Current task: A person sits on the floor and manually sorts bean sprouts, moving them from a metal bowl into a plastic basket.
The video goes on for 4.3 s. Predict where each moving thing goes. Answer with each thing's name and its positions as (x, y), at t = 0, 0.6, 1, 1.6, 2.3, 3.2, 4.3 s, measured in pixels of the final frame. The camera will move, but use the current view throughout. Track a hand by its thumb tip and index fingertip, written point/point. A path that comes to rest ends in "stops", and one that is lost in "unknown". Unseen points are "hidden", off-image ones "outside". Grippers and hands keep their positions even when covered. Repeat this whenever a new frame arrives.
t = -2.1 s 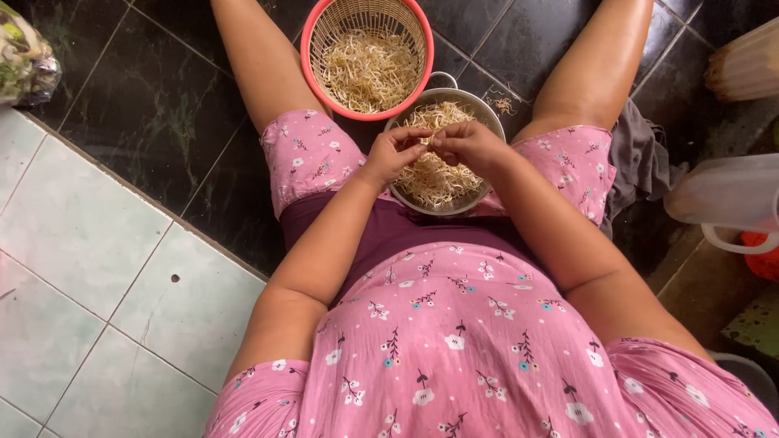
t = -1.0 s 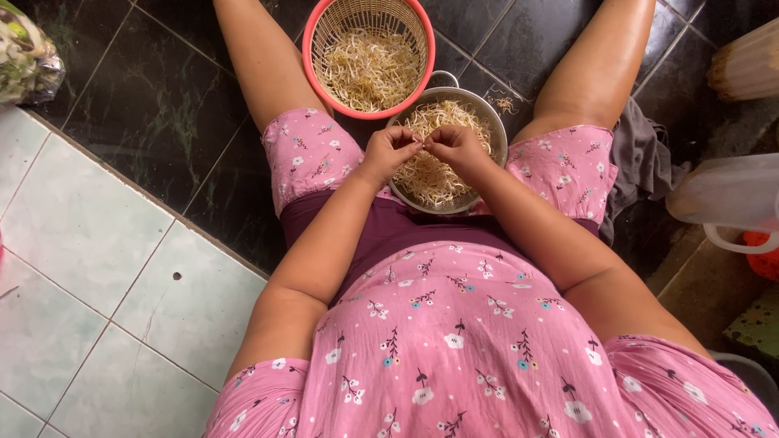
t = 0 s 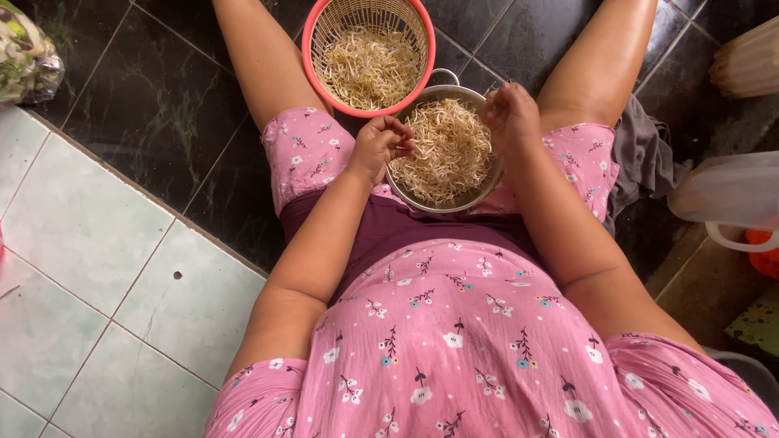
bean sprout: hidden hidden (427, 129) (422, 142) (420, 144) hidden hidden
left hand: (401, 136)/(403, 129) (398, 124)/(403, 125) (426, 144)/(421, 131) (419, 147)/(420, 142) (419, 144)/(419, 143) (393, 121)/(398, 129) (420, 138)/(420, 133)
right hand: (501, 86)/(500, 93) (428, 124)/(430, 122) (429, 121)/(432, 123) (425, 145)/(424, 140) (427, 141)/(427, 139) (481, 98)/(481, 96) (434, 126)/(434, 126)

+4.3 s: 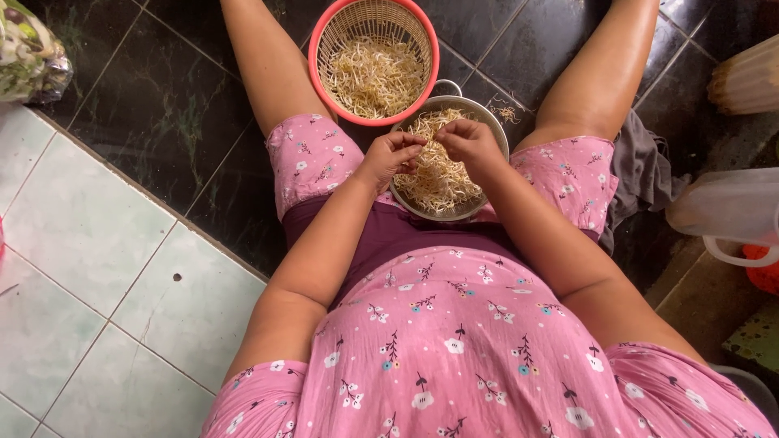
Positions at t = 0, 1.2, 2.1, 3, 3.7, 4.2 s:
bean sprout: (430, 140) (418, 145) (413, 149) hidden hidden hidden
left hand: (422, 148)/(422, 142) (421, 145)/(415, 143) (416, 145)/(413, 144) (393, 130)/(398, 134) (423, 147)/(420, 137) (425, 150)/(421, 148)
right hand: (437, 136)/(436, 136) (425, 149)/(424, 145) (428, 145)/(425, 143) (424, 150)/(428, 145) (434, 138)/(438, 142) (429, 138)/(427, 134)

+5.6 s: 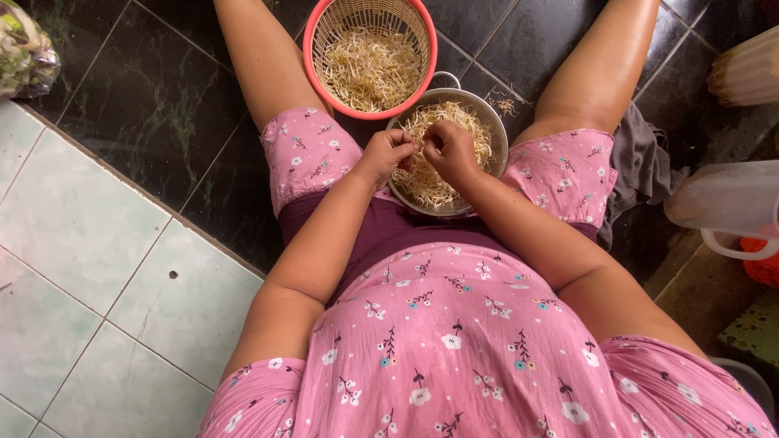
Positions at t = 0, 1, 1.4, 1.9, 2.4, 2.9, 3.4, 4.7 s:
left hand: (419, 147)/(417, 146) (375, 109)/(392, 128) (377, 108)/(389, 125) (381, 108)/(393, 125) (419, 132)/(414, 130) (414, 134)/(409, 136) (415, 132)/(411, 135) (402, 133)/(411, 124)
right hand: (428, 141)/(425, 136) (459, 105)/(455, 110) (495, 84)/(503, 60) (424, 112)/(430, 108) (422, 124)/(423, 122) (422, 137)/(421, 132) (421, 133)/(425, 132) (458, 107)/(459, 99)

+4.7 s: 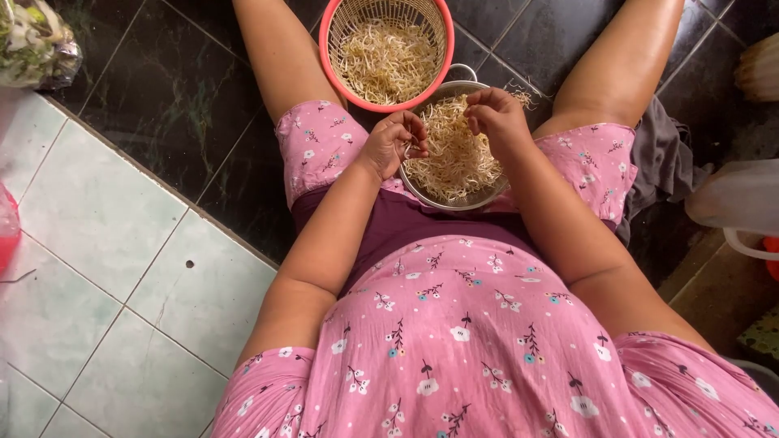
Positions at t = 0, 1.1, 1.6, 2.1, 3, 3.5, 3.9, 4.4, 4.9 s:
bean sprout: hidden (431, 117) (434, 122) (431, 133) (430, 139) hidden hidden hidden hidden
left hand: (412, 135)/(421, 125) (418, 123)/(421, 124) (429, 131)/(429, 123) (432, 140)/(429, 134) (429, 143)/(429, 137) (425, 137)/(424, 136) (408, 122)/(410, 125) stops
right hand: (470, 108)/(470, 99) (440, 122)/(439, 115) (439, 123)/(437, 118) (433, 133)/(433, 130) (430, 133)/(433, 135) (458, 116)/(454, 113) (500, 97)/(497, 96) (476, 125)/(480, 123) (480, 111)/(481, 108)

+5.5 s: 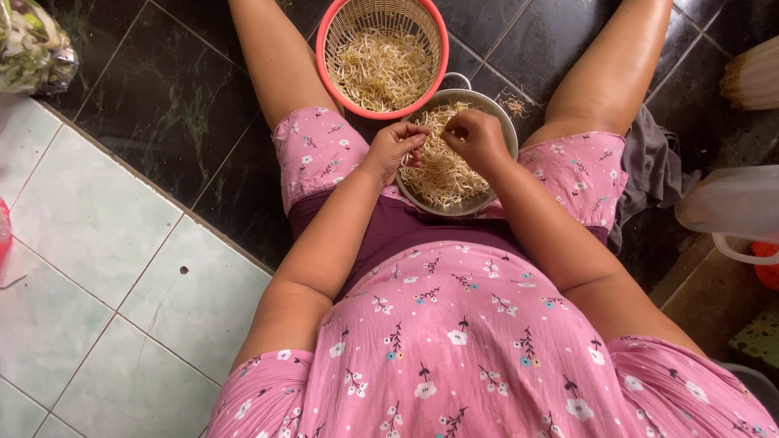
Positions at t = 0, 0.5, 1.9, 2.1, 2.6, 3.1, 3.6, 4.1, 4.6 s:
left hand: (428, 136)/(427, 132) (416, 134)/(419, 132) (427, 141)/(426, 135) (430, 145)/(427, 141) (429, 152)/(426, 150) (426, 153)/(424, 152) (406, 128)/(414, 132) (412, 128)/(413, 132) (433, 145)/(430, 141)
right hand: (442, 136)/(444, 129) (481, 108)/(483, 107) (435, 137)/(433, 135) (437, 135)/(434, 114) (435, 150)/(433, 145) (441, 137)/(437, 133) (501, 96)/(502, 94) (464, 128)/(467, 124) (439, 133)/(442, 132)

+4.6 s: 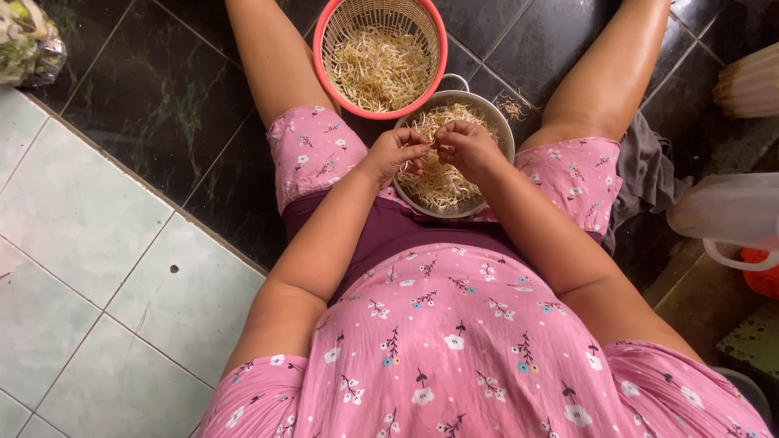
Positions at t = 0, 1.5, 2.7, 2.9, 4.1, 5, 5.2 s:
bean sprout: hidden hidden (464, 114) (459, 121) (419, 145) stops
left hand: (430, 148)/(427, 144) (423, 155)/(421, 153) (411, 134)/(412, 136) (423, 140)/(422, 137) (418, 143)/(418, 143) stops
right hand: (436, 135)/(439, 134) (427, 154)/(428, 150) (465, 117)/(466, 110) (459, 121)/(462, 118) (423, 150)/(423, 139) stops

